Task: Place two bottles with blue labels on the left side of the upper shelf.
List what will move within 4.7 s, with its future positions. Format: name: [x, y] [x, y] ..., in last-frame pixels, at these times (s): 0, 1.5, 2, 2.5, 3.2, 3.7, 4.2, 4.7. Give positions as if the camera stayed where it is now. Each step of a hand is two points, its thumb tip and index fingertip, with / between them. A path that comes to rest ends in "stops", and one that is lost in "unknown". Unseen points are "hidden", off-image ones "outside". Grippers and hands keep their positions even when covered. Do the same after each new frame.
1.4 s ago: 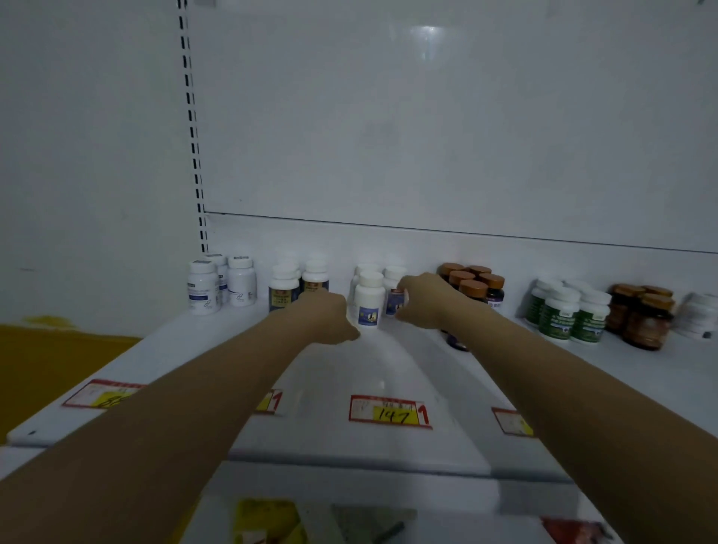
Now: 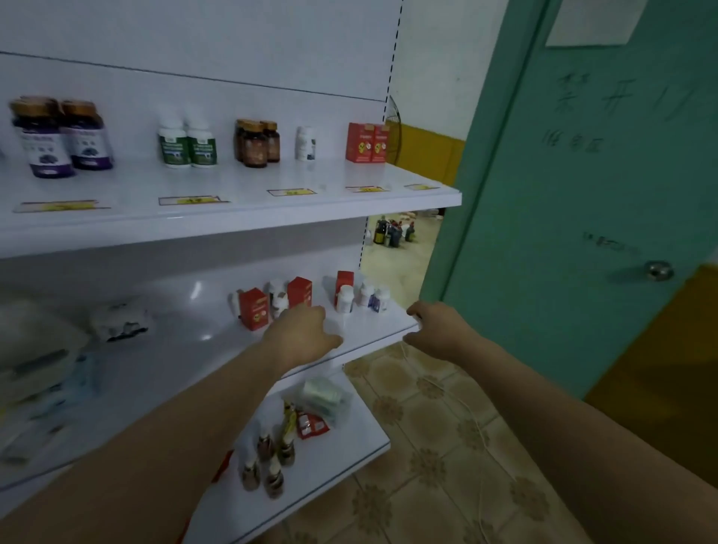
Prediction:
white bottle with blue label: [344, 298] [355, 297] [369, 268] [385, 231] [268, 168] outside outside outside
white bottle with blue label: [380, 299] [380, 299] [391, 262] [423, 216] [299, 154] outside outside outside
left hand: [343, 336]/[323, 320] [355, 292]/[343, 289] [369, 244]/[369, 250] [395, 179]/[389, 192] [277, 109]/[281, 126] outside outside outside
right hand: [405, 333]/[408, 308] [377, 292]/[381, 282] [386, 241]/[377, 246] [421, 180]/[419, 192] [294, 85]/[278, 105] outside outside outside

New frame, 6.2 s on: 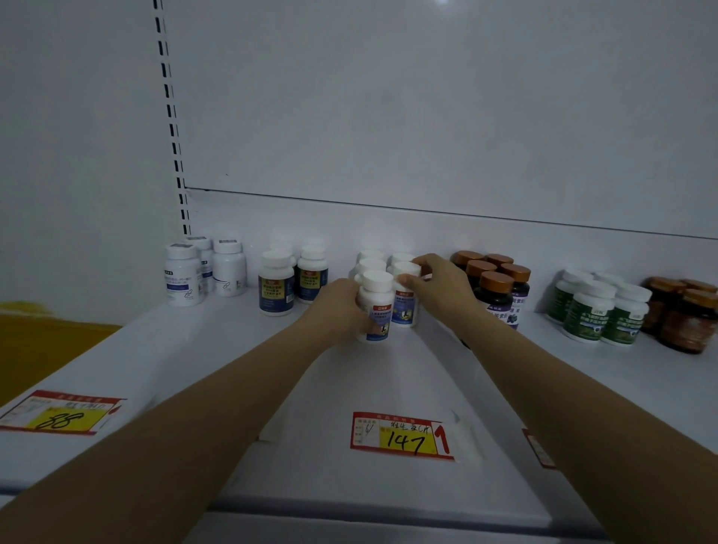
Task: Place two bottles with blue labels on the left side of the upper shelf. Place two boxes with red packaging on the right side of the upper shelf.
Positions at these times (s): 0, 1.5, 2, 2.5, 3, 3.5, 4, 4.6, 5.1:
red box with yellow cartoon: [653, 531] [653, 531] [653, 531] [653, 531] [653, 531] [653, 531] [664, 531] outside outside
left hand: [381, 326]/[372, 307] [353, 335]/[339, 316] [582, 434]/[513, 373] outside outside outside/[708, 543] [670, 533]/[646, 497] outside unknown
right hand: [402, 273]/[413, 260] [423, 285]/[431, 270] [707, 431]/[683, 390] outside outside outside outside outside unknown

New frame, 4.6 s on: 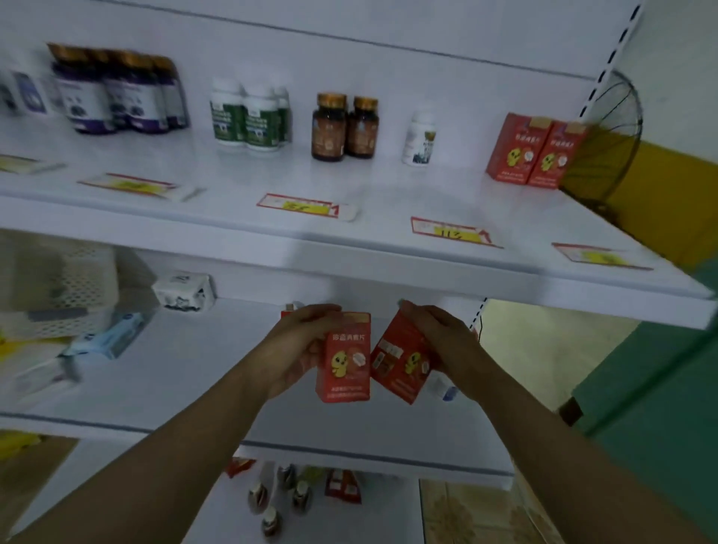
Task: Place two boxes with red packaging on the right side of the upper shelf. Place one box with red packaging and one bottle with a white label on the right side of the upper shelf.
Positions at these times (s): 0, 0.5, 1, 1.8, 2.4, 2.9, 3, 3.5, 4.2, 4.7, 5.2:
red box with yellow cartoon: [344, 358] [162, 472] hidden [652, 188] [556, 152] [531, 155] [532, 156] [531, 155] [532, 148] stops
red box with yellow cartoon: [403, 357] [283, 472] hidden outside [614, 154] [579, 156] [579, 156] [573, 157] [577, 152] stops
left hand: [351, 324]/[351, 315] [134, 393]/[239, 373] unknown
right hand: [401, 302]/[397, 318] [204, 391]/[254, 355] unknown

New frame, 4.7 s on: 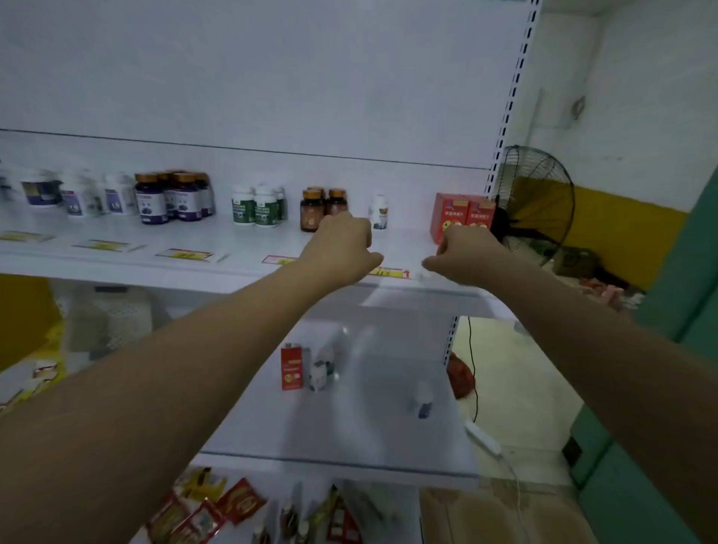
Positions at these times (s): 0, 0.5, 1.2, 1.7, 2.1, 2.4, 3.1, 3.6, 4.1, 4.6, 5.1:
red box with yellow cartoon: [292, 367] [292, 367] [292, 367] [284, 374] [293, 368] [268, 342] [310, 336] [396, 261] [464, 220] [458, 223] [457, 224]
white bottle with white label: hidden hidden [269, 345] [262, 350] [257, 354] [233, 334] [235, 337] [320, 249] [385, 221] [386, 220] [395, 219]
left hand: [381, 252]/[364, 246] [233, 417]/[232, 389] [231, 380]/[240, 358] [287, 353]/[295, 344] [265, 359]/[256, 343] [244, 328]/[254, 326] [269, 290]/[266, 301] [335, 209]/[345, 216] [395, 205]/[390, 201] [397, 211]/[387, 200] [405, 211]/[395, 200]
right hand: [425, 259]/[444, 263] [314, 403]/[332, 379] [274, 372]/[288, 349] [288, 368]/[288, 347] [286, 365]/[301, 347] [264, 321]/[274, 323] [304, 298]/[299, 304] [396, 219]/[398, 214] [465, 195]/[470, 186] [456, 227]/[461, 202] [458, 238]/[458, 202]

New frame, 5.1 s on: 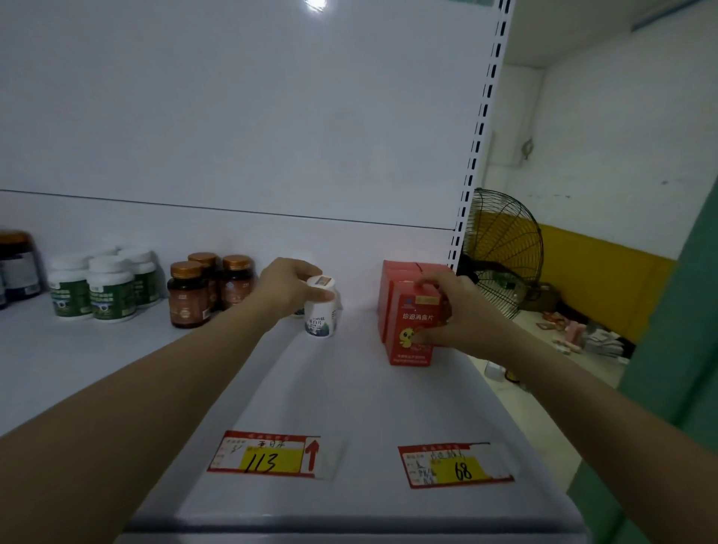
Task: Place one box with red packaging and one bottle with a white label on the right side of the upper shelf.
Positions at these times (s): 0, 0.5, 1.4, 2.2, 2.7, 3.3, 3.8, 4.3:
white bottle with white label: [320, 306] [315, 277] [328, 291] stops
left hand: [334, 294]/[322, 274] [329, 255]/[308, 236] [294, 318]/[289, 291] [300, 303]/[288, 289] [298, 293]/[296, 289] [381, 371]/[389, 351] [384, 375]/[392, 350] [384, 400]/[358, 364]
right hand: [414, 340]/[413, 282] [311, 291]/[318, 243] [323, 302]/[336, 276] [326, 302]/[340, 281] [346, 255]/[353, 233] [413, 332]/[422, 328] [418, 334]/[426, 325] [432, 379]/[434, 379]

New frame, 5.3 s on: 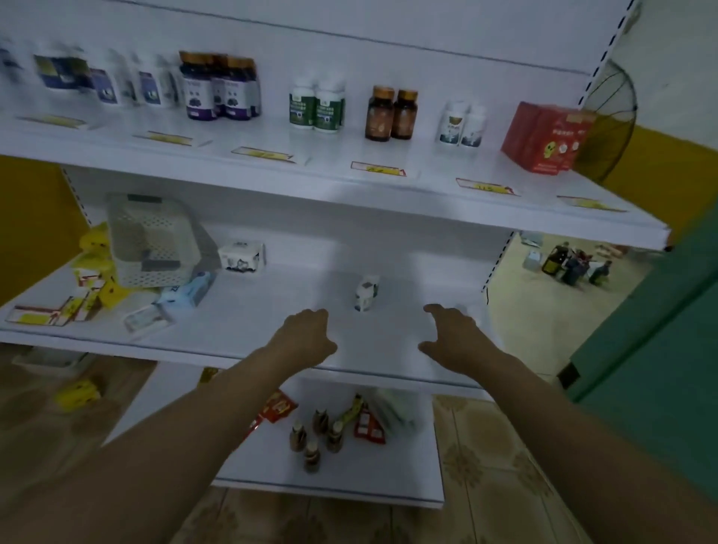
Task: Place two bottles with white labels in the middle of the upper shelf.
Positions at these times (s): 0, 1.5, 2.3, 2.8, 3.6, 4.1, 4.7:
white bottle with white label: [363, 296] [331, 277] [55, 264] outside [165, 56] [211, 77] [209, 87]
white bottle with green label: [371, 285] [357, 266] [203, 250] [87, 169] [274, 83] [295, 106] [296, 106]
left hand: [337, 342]/[323, 319] [344, 262]/[338, 260] [84, 285]/[103, 235] outside/[34, 148] [181, 75]/[180, 44] [220, 90]/[221, 65] [216, 100]/[219, 80]
right hand: [419, 342]/[426, 304] [353, 257]/[358, 251] [136, 95]/[151, 193] [14, 71]/[8, 87] [262, 48]/[276, 47] [289, 86]/[300, 78] [289, 88]/[302, 78]

